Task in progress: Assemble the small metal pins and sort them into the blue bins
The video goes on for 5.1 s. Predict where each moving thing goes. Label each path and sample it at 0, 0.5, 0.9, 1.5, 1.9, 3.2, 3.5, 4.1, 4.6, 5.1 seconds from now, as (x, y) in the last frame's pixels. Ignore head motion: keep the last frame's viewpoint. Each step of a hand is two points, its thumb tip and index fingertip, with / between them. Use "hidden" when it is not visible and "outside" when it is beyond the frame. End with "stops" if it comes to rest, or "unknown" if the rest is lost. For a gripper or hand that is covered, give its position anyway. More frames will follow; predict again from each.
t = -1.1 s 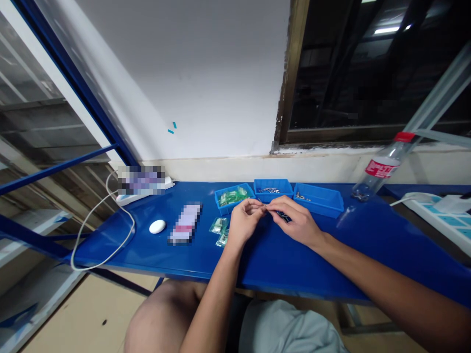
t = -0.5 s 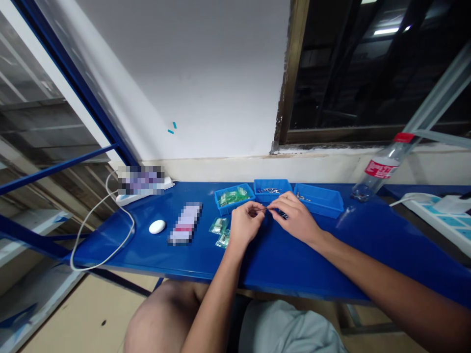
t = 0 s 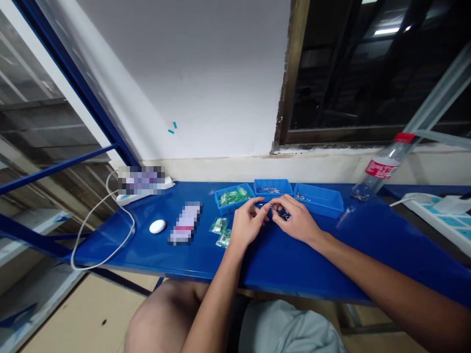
small green circuit board: (219, 226) (219, 226) (219, 226) (219, 226) (219, 226) hidden hidden (271, 195) (272, 198) (275, 201)
left hand: (270, 207)/(267, 200) (267, 211)/(261, 195) (269, 217)/(269, 199) (268, 213)/(267, 198) (268, 208)/(265, 195) (233, 237)/(240, 228) (237, 226)/(243, 224) (269, 198)/(278, 192) (272, 203)/(273, 191) (272, 206)/(271, 191)
right hand: (276, 211)/(269, 208) (272, 211)/(267, 210) (273, 212)/(272, 215) (274, 209)/(274, 216) (269, 211)/(269, 213) (270, 212)/(275, 220) (270, 213)/(273, 221) (275, 201)/(275, 197) (274, 201)/(275, 196) (276, 204)/(278, 198)

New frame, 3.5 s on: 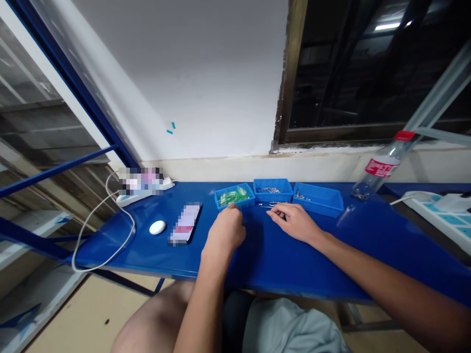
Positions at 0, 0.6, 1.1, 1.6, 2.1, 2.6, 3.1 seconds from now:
left hand: (237, 227)/(243, 224) (269, 198)/(278, 192) (272, 203)/(272, 190) (272, 206)/(271, 191) (273, 205)/(269, 190) (277, 203)/(275, 192) (267, 200)/(271, 193)
right hand: (269, 213)/(273, 221) (275, 201)/(275, 197) (274, 201)/(274, 196) (275, 204)/(278, 197) (275, 206)/(277, 198) (278, 200)/(280, 195) (276, 202)/(276, 194)

